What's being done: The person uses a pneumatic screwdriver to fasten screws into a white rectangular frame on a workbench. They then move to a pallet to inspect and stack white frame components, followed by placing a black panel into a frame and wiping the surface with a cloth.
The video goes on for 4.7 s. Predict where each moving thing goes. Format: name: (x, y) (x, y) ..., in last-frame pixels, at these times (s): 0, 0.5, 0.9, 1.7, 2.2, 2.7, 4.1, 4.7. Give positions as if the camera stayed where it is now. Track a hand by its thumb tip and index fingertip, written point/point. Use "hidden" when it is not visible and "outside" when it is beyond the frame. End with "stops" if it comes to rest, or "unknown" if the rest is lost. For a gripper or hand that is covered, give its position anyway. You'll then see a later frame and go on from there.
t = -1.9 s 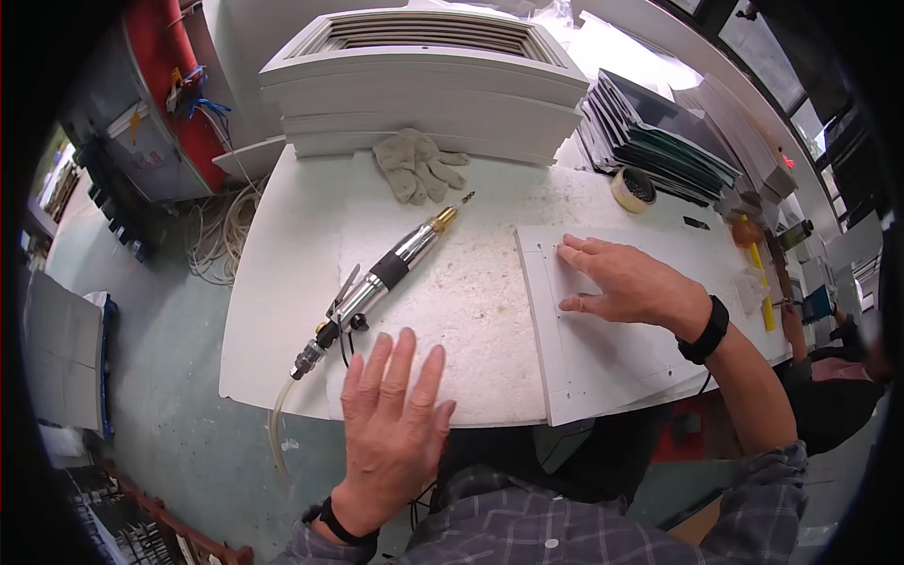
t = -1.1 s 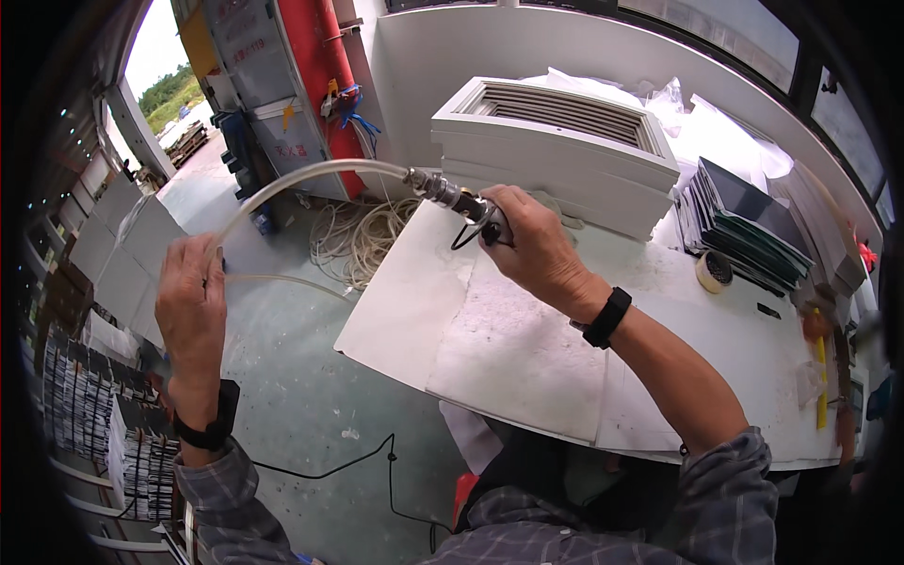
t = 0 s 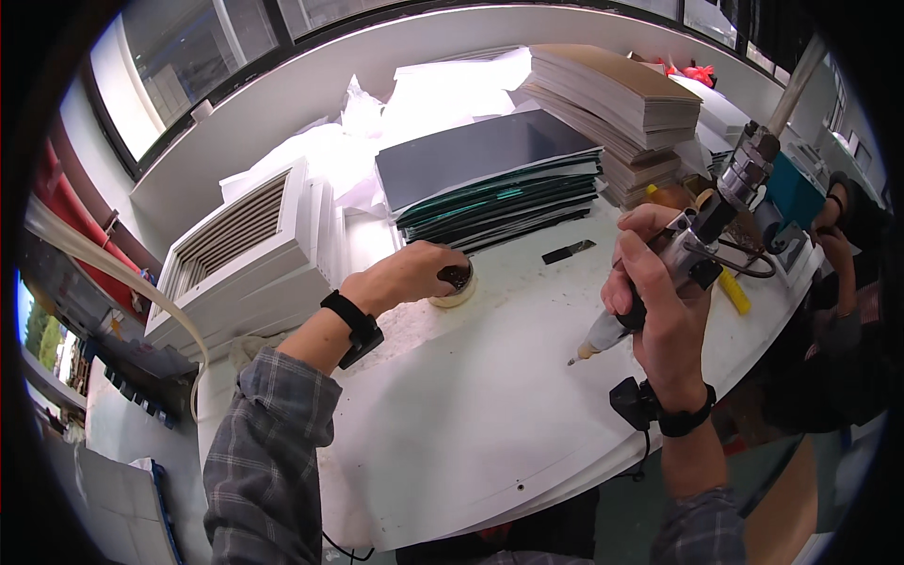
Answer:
silver pneumatic screwdriver: (670, 263) (658, 270) (658, 273) (651, 282) (538, 436) (404, 492) (398, 501) (393, 509)
translucent air hose: (127, 275) (167, 281) (212, 289) (177, 296) (161, 402) (135, 466) (154, 531) (157, 535)
handful of small screws: hidden (456, 274) (461, 308) (488, 375) stops
small metal screw: hidden hidden hidden (444, 377) (397, 483) (426, 502) (443, 498) (425, 510)
left hand: (448, 289)/(463, 267) (449, 272)/(453, 269) (460, 314)/(462, 308) (442, 391)/(446, 383) (369, 500)/(368, 486) (383, 526)/(370, 506) (401, 527)/(393, 510) (407, 533)/(391, 508)
right hand: (628, 239)/(625, 217) (618, 247)/(616, 228) (618, 250)/(614, 234) (600, 286)/(589, 251) (525, 387)/(451, 340) (323, 477)/(289, 437) (288, 517)/(285, 479) (288, 527)/(287, 489)

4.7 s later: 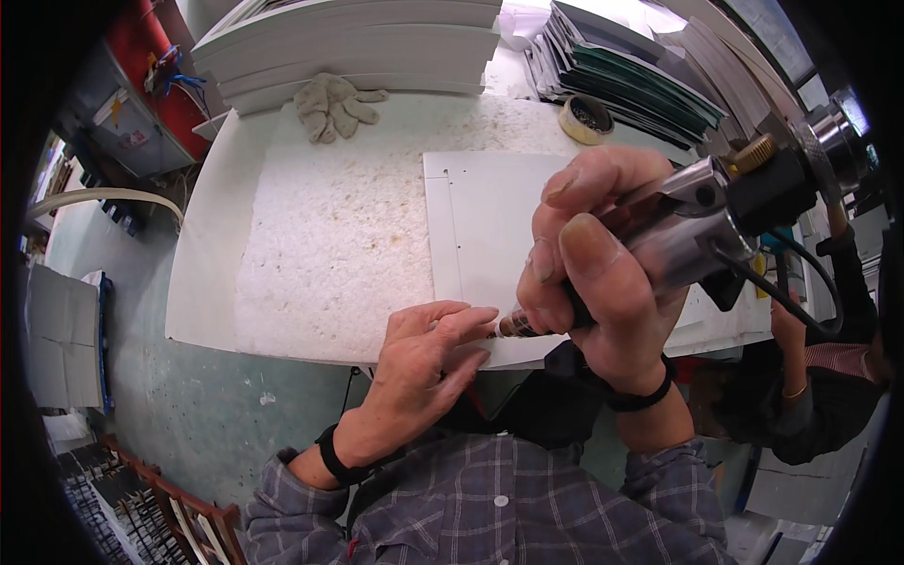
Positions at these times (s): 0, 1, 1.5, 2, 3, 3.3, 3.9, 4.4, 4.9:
silver pneumatic screwdriver: (670, 249) (592, 204) (645, 178) (711, 228) (758, 208) (756, 207) (721, 141) (669, 109) (582, 35)
translucent air hose: (113, 195) (89, 238) (92, 120) outside outside outside outside outside outside
small metal screw: (493, 335) (480, 311) hidden hidden (478, 312) stops
small metal screw: hidden hidden hidden hidden (594, 196) (589, 199) (504, 204) (495, 201) (486, 134)
left hand: (475, 357)/(491, 311) (460, 345)/(466, 312) (491, 323)/(483, 266) (552, 295)/(560, 273) (579, 198)/(595, 189) (581, 201)/(583, 194) (503, 193)/(497, 188) (491, 191)/(486, 184) (465, 161)/(470, 146)
right hand: (571, 224)/(566, 168) (464, 218)/(488, 210) (642, 97)/(566, 78) (713, 169)/(672, 115) (770, 170)/(748, 132) (768, 168)/(746, 138) (743, 92)/(714, 63) (685, 56)/(663, 42) outside

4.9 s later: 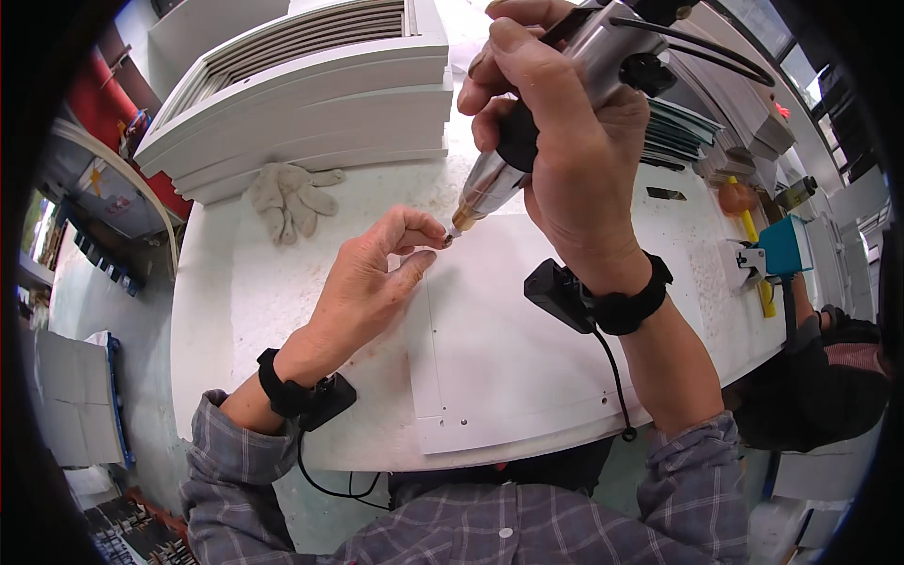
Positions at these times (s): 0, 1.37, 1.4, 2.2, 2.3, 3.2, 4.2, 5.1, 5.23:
silver pneumatic screwdriver: (548, 107) (631, 108) (666, 124) (799, 307) (801, 312) (808, 336) (810, 334) (806, 341) (803, 341)
translucent air hose: (124, 169) (102, 243) (99, 240) (559, 60) (650, 100) (824, 303) (809, 296) stops
small metal screw: hidden hidden hidden (583, 258) (584, 254) (654, 343) (670, 350) (717, 361) (717, 361)
left hand: (433, 258)/(436, 238) (438, 271)/(443, 227) (443, 272)/(450, 231) (578, 260)/(579, 250) (578, 257)/(580, 245) (663, 349)/(664, 331) (671, 354)/(680, 341) (679, 354)/(688, 346) (680, 354)/(688, 347)
right hand: (510, 19)/(497, 11) (602, 34)/(557, 30) (658, 41)/(607, 24) (815, 275)/(803, 242) (816, 281)/(806, 250) (830, 303)/(814, 275) (824, 299)/(809, 280) (809, 312)/(800, 299) (806, 308)/(798, 299)

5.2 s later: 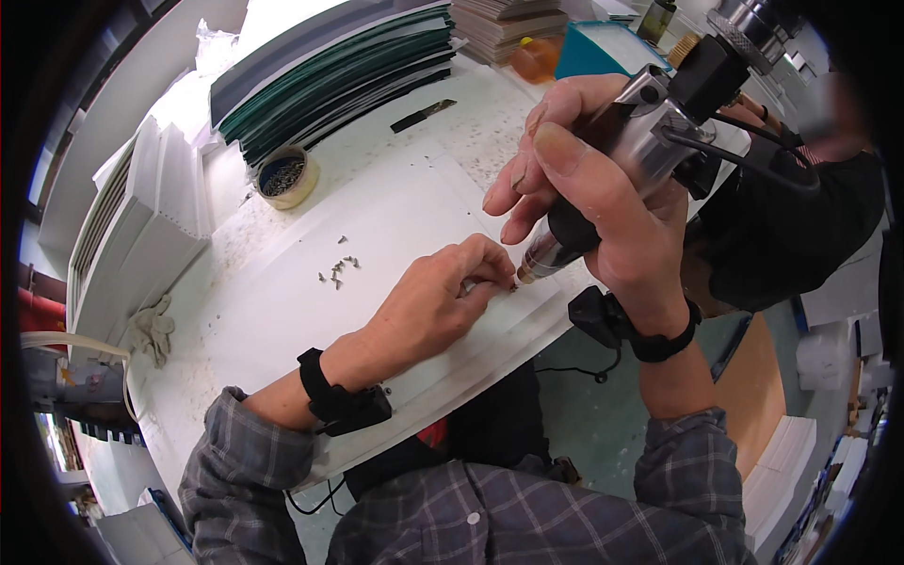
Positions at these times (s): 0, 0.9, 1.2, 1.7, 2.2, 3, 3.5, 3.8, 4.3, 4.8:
silver pneumatic screwdriver: (610, 189) (613, 192) (543, 177) (519, 168) (521, 176) (491, 215) (521, 201) (559, 196) (661, 193) (619, 88)
translucent air hose: (82, 340) (53, 408) (46, 365) (58, 357) (46, 317) hidden hidden hidden hidden (39, 330)
small metal screw: hidden hidden hidden hidden hidden hidden (346, 238) (354, 238) (355, 242) (427, 244)
left hand: (489, 292)/(501, 276) (346, 263)/(345, 244) (328, 288)/(326, 275) (316, 287)/(314, 277) (329, 275)/(325, 269) (227, 208)/(250, 197) (328, 242)/(329, 231) (347, 241)/(341, 238) (348, 249)/(341, 244) (423, 244)/(411, 229)
right hand: (555, 126)/(544, 123) (592, 101)/(555, 87) (496, 98)/(467, 87) (470, 97)/(441, 83) (510, 77)/(463, 67) (468, 100)/(430, 116) (485, 107)/(459, 108) (547, 89)/(510, 104) (656, 95)/(628, 87) outside

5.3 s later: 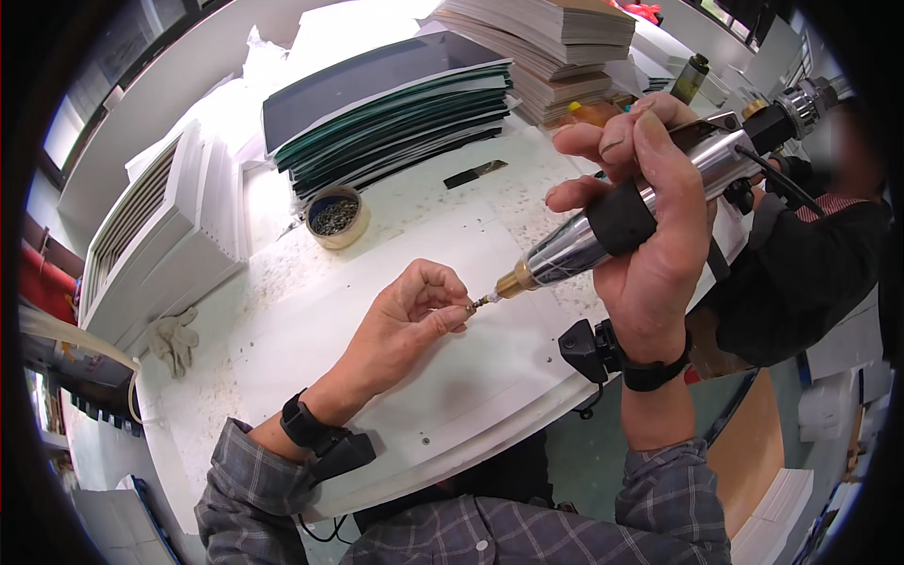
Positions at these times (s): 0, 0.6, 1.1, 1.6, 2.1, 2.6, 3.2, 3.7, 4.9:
silver pneumatic screwdriver: (647, 203) (632, 174) (499, 102) (497, 109) (485, 115) (470, 113) (459, 109) (424, 98) (465, 96)
translucent air hose: (82, 339) (83, 340) (121, 226) (122, 224) (124, 233) (121, 246) (136, 211) (174, 158) (185, 152)
small metal screw: (470, 309) (466, 295) (464, 219) (465, 219) (456, 216) (458, 216) hidden hidden hidden
left hand: (465, 309)/(458, 295) (458, 300)/(453, 283) (449, 233)/(454, 216) (448, 232)/(454, 217) (442, 244)/(456, 220) (434, 261)/(455, 228) (464, 210)/(458, 176) (442, 204)/(433, 173) (437, 228)/(422, 194)
right hand: (660, 120)/(628, 111) (652, 93)/(604, 87) (456, 65)/(449, 66) (457, 71)/(448, 75) (441, 85)/(440, 84) (415, 96)/(424, 111) (399, 113)/(408, 118) (392, 133)/(403, 121) (422, 114)/(423, 123)

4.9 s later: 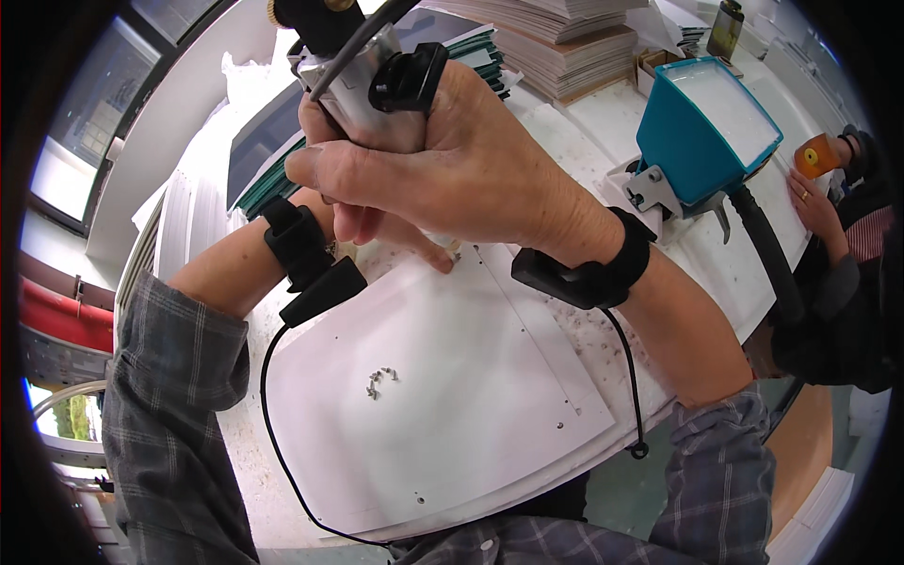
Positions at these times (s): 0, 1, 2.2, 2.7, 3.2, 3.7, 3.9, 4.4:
silver pneumatic screwdriver: (376, 113) (365, 145) (639, 338) (609, 366) (642, 374) (671, 400) (681, 399) (707, 398)
translucent air hose: (71, 391) (88, 392) (106, 465) (102, 434) (100, 441) (106, 474) (105, 474) (117, 471)
small metal screw: hidden hidden (435, 382) (451, 396) (460, 395) (474, 394) (478, 394) (556, 427)
left hand: (433, 254)/(419, 208) (449, 264)/(440, 224) (424, 387)/(416, 376) (442, 399)/(439, 379) (449, 395)/(444, 378) (466, 402)/(461, 377) (470, 401)/(464, 379) (546, 394)/(556, 372)
right hand: (304, 173)/(330, 171) (272, 170)/(294, 163) (668, 172)/(549, 113) (636, 203)/(521, 145) (691, 230)/(570, 160) (750, 281)/(628, 182) (763, 286)/(648, 188) (636, 342)/(611, 294)

